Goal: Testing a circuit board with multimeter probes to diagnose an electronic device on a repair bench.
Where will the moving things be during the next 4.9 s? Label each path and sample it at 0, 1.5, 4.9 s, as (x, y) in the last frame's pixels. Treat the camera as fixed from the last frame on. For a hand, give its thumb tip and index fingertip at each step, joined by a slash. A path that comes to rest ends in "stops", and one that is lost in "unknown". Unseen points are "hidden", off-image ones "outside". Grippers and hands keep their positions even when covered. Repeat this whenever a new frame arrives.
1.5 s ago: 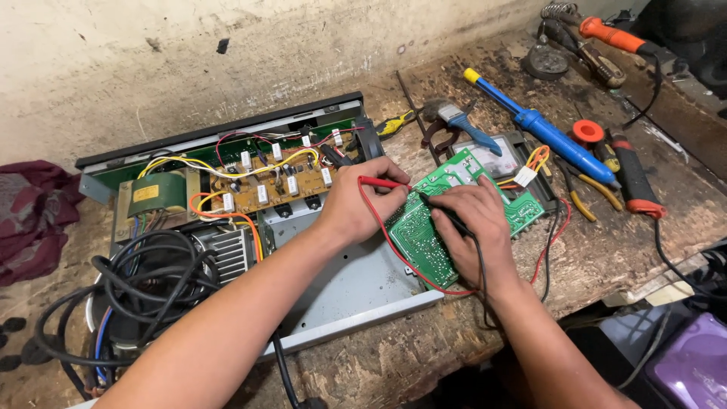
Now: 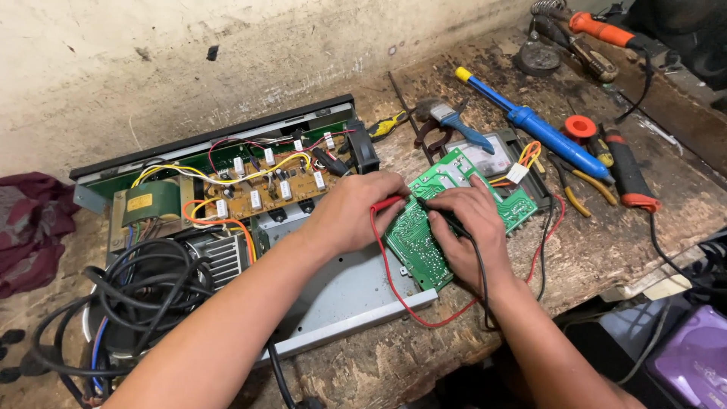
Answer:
right hand: (429, 211)/(429, 205) (430, 211)/(428, 205) (429, 211)/(415, 196)

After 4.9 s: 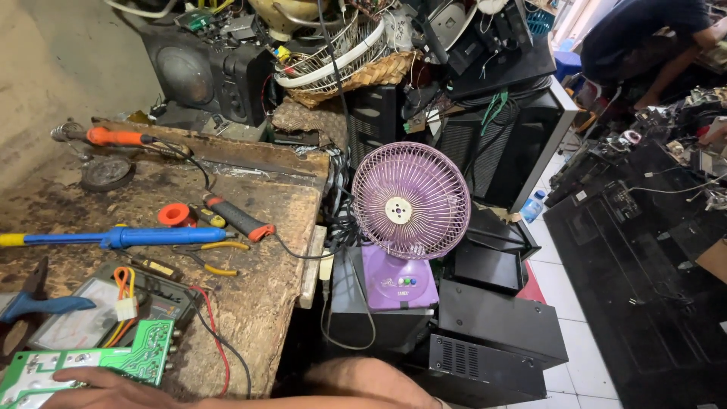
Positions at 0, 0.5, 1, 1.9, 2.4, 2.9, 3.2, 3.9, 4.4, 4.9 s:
right hand: outside outside/(58, 395) outside outside outside outside outside outside outside outside

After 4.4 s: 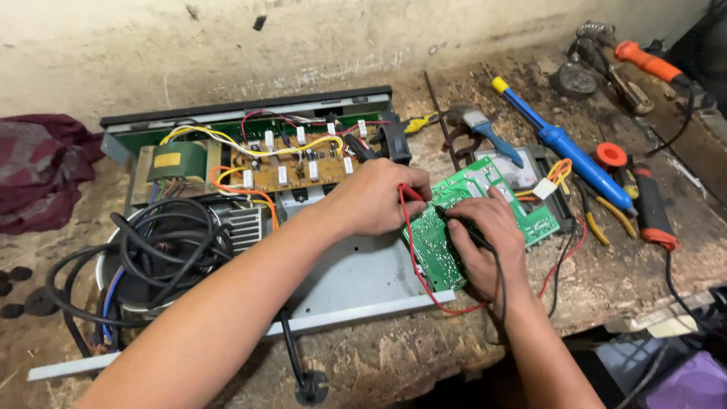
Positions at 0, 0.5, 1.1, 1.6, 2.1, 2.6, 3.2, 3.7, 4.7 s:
black multimeter probe: (469, 228) (463, 221) (465, 219) (467, 218) (470, 222) (472, 224) (474, 223) (471, 228) (484, 227)
right hand: (448, 220)/(447, 214) (448, 217)/(448, 208) (449, 215)/(448, 204) (451, 213)/(449, 204) (454, 215)/(453, 207) (455, 215)/(452, 209) (456, 215)/(454, 209) (456, 216)/(452, 212) (468, 216)/(463, 216)

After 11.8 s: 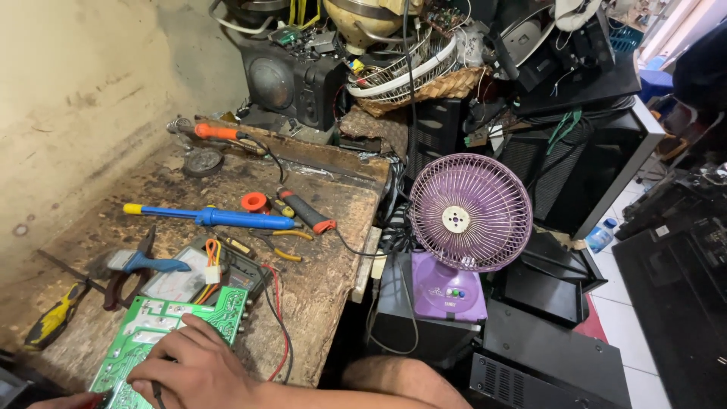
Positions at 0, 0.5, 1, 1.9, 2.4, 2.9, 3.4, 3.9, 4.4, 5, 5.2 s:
black multimeter probe: (157, 392) (157, 391) (154, 383) (150, 367) (147, 377) (136, 389) (141, 385) (137, 387) (137, 387) (139, 388) (144, 387)
right hand: (136, 376)/(135, 377) (138, 380)/(137, 379) (163, 376)/(156, 372) (121, 376)/(112, 370) (122, 388)/(113, 377) (118, 396)/(100, 390) (124, 393)/(103, 389) (121, 396)/(99, 393) (121, 395)/(101, 392) stops

